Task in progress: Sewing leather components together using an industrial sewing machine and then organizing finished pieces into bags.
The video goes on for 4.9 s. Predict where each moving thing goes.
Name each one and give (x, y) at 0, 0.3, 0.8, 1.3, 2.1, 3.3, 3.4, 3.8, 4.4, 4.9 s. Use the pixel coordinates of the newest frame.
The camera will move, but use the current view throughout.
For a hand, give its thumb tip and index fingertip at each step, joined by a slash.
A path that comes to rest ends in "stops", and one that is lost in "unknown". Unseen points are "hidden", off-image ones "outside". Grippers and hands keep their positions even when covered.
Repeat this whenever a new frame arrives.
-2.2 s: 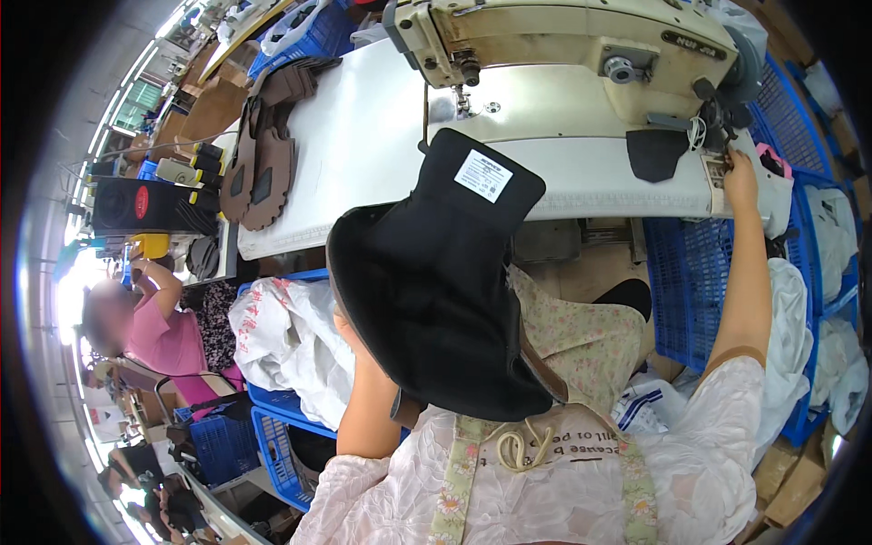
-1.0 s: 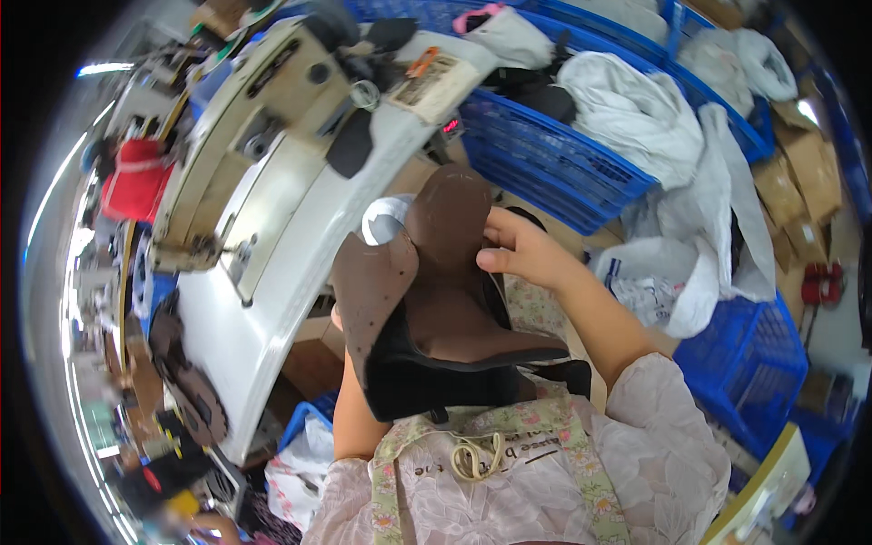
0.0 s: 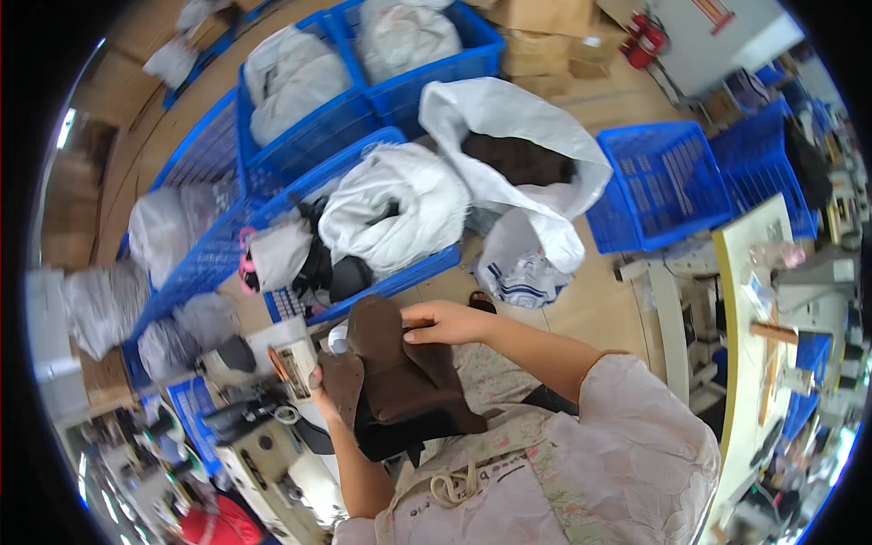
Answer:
brown leather boot upper: (388, 375) (369, 363) (355, 346) (411, 384) (423, 439) (470, 270) (458, 261) (429, 205) (532, 239) (576, 262)
small white sack with blue stripes: (522, 266) (522, 266) (522, 266) (523, 279) (432, 322) (496, 248) (496, 248) hidden hidden hidden
large white sack of brown leather pieces: (515, 157) (515, 157) (515, 157) (515, 157) (515, 157) (521, 139) (535, 133) (576, 165) (654, 268) (656, 324)
left hand: (315, 368)/(328, 348) (280, 342)/(294, 336) (287, 299)/(287, 308) (337, 348)/(337, 355) (364, 467)/(366, 467) (400, 226)/(391, 234) (394, 209)/(386, 216) (399, 141)/(395, 143) (520, 164)/(503, 165) (578, 200)/(559, 194)
right hand: (408, 341)/(388, 329) (503, 288)/(504, 271) (551, 269)/(584, 253) (523, 293)/(522, 288) (433, 355)/(430, 343) (555, 178)/(556, 175) (560, 173)/(558, 171) (560, 199)/(556, 196) (628, 316)/(624, 311) (663, 378)/(659, 373)

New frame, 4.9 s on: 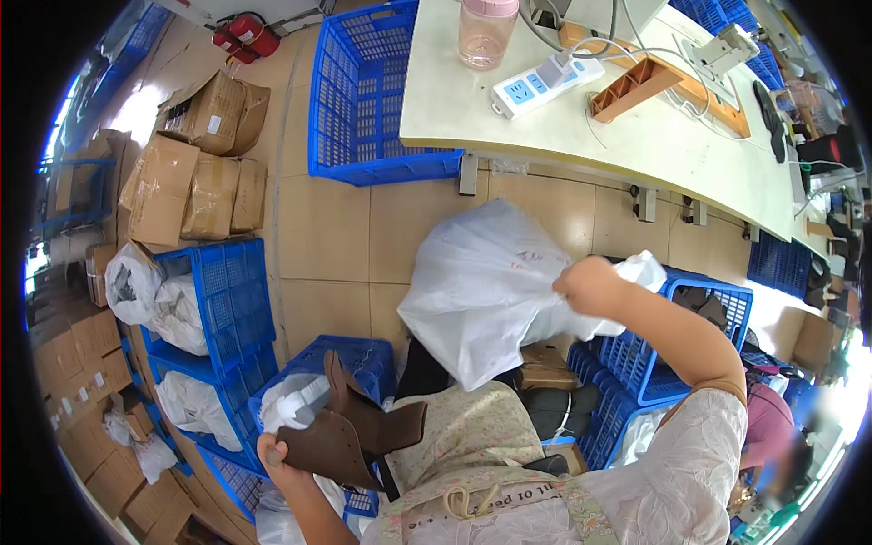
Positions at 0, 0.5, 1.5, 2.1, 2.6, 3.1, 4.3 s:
brown leather boot upper: (343, 433) (347, 439) (187, 413) (179, 382) (144, 339) (138, 304) (134, 308)
large white sack of brown leather pieces: (490, 289) (531, 262) hidden hidden hidden hidden hidden
left hand: (283, 444)/(279, 450) (292, 450)/(289, 454) (187, 448)/(193, 450) (177, 409)/(181, 412) (141, 336)/(148, 348) (128, 293)/(133, 297) (130, 302)/(131, 299)
right hand: (570, 297)/(563, 296) (608, 245)/(608, 240) (201, 219)/(209, 212) (128, 269)/(123, 269) (126, 279)/(123, 279) stops

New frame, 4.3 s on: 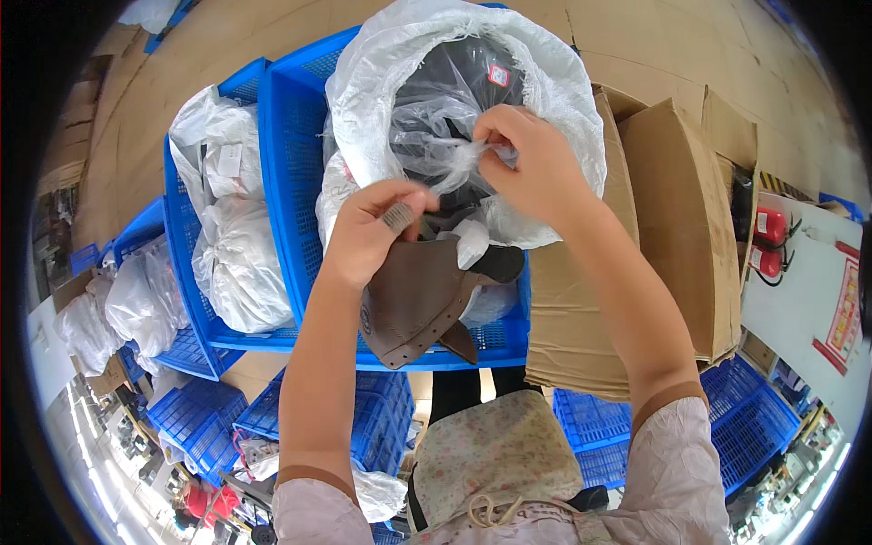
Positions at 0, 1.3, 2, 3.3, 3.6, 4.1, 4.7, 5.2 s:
brown leather boot upper: (420, 300) (401, 350) (380, 398) outside outside outside outside outside
clear plastic bag of black pieces: (450, 129) (434, 167) (452, 189) (452, 189) hidden hidden hidden hidden
black curved strip: hidden (460, 179) (462, 90) outside outside outside outside outside
left hand: (421, 206)/(428, 194) (370, 295)/(382, 288) (340, 343)/(325, 296) outside outside outside outside outside
right hand: (487, 158)/(481, 140) (485, 177)/(508, 180) (664, 129)/(664, 146) outside outside outside outside outside

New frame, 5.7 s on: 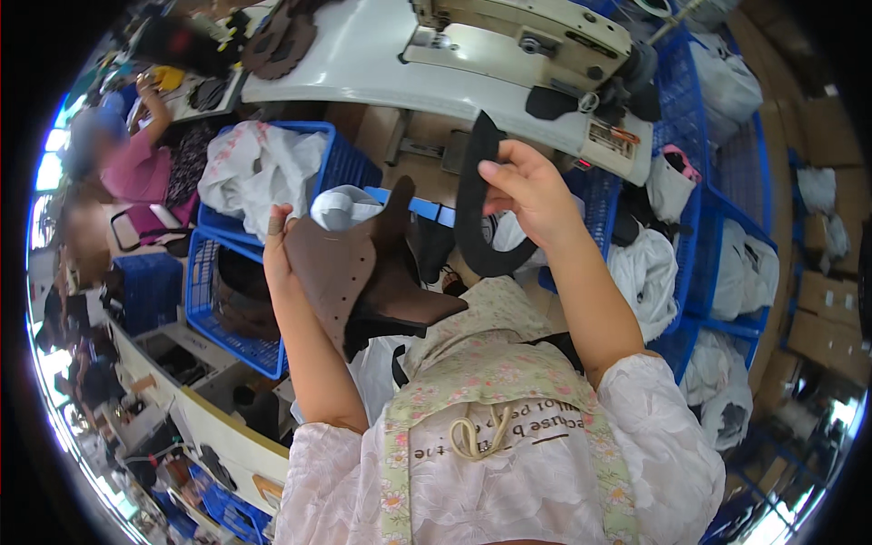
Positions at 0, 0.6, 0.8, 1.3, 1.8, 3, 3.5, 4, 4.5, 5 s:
brown leather boot upper: (361, 272) (385, 218) (403, 209) (421, 198) (417, 212) (305, 231) (281, 104) (316, 91) (326, 130) (333, 147)
black curved strip: (470, 211) (494, 142) (517, 135) (567, 120) (632, 160) (562, 167) (514, 134) (526, 144) (431, 80) (394, 98)
left hand: (277, 209)/(290, 209) (309, 150)/(328, 153) (327, 131)/(343, 135) (346, 114)/(361, 119) (346, 119)/(360, 127) (213, 201)/(222, 202) (226, 69)/(232, 75) (275, 44)/(280, 48) (295, 56)/(299, 59) (322, 82)/(346, 72)
right hand: (484, 166)/(478, 160) (511, 103)/(509, 106) (531, 98)/(527, 99) (569, 94)/(565, 87) (606, 110)/(573, 104) (568, 176)/(564, 168) (508, 133)/(512, 137) (518, 132)/(521, 135) (412, 97)/(414, 85) (366, 115)/(380, 102)

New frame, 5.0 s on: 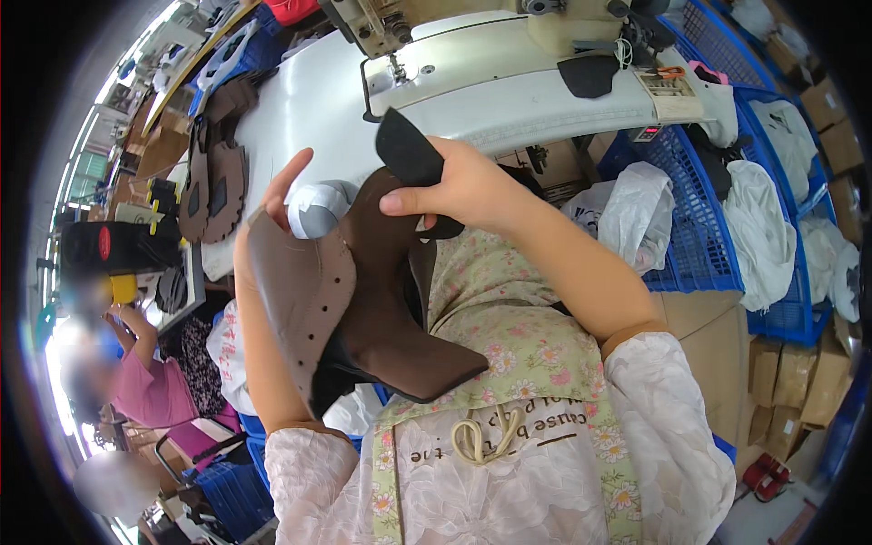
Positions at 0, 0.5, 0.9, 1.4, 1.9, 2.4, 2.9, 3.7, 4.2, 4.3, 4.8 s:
brown leather boot upper: (357, 293) (376, 306) (310, 306) (297, 278) (345, 279) (328, 282) (362, 252) (356, 200) (341, 163) (330, 138) (301, 177)
black curved strip: (411, 157) (460, 195) (475, 200) (493, 207) (508, 213) (389, 187) (443, 162) (438, 133) (445, 106) (442, 87) (350, 137)
left hand: (273, 196)/(304, 164) (269, 263)/(305, 231) (209, 272)/(227, 243) (202, 228)/(244, 219) (285, 242)/(292, 234) (272, 242)/(291, 230) (283, 247)/(340, 201) (336, 128)/(329, 142) (320, 91)/(313, 102) (301, 73)/(296, 86) (280, 130)/(273, 130)
right hand: (382, 209)/(390, 179) (439, 222)/(443, 196) (563, 315)/(561, 332) (554, 277)/(555, 295) (505, 222)/(511, 209) (374, 235)/(381, 199) (399, 183)/(427, 170) (413, 149)/(434, 149) (413, 122)/(435, 125) (408, 101)/(431, 103) (348, 149)/(365, 131)

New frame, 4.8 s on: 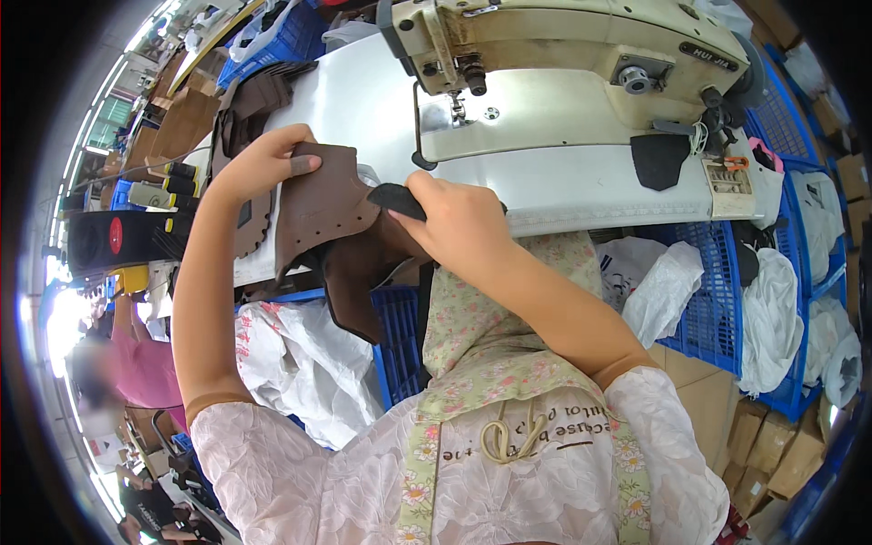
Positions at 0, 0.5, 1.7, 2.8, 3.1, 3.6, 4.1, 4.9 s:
brown leather boot upper: (341, 232) (365, 212) (332, 276) (358, 261) (373, 243) (399, 216) (403, 216) (424, 223)
black curved strip: (402, 202) (442, 172) hidden hidden (438, 197) hidden hidden hidden
left hand: (318, 163)/(309, 160) (360, 140)/(364, 128) (265, 215)/(268, 205) (376, 188)/(379, 178) (367, 165)/(365, 158) (417, 142)/(414, 135) (425, 135)/(429, 130) (397, 182)/(431, 139)
right hand: (397, 215)/(420, 198) (418, 170)/(414, 181) (329, 296)/(304, 289) (341, 226)/(338, 222) (412, 200)/(407, 208) (444, 270)/(448, 254) (456, 253)/(454, 238) (456, 221)/(458, 217)

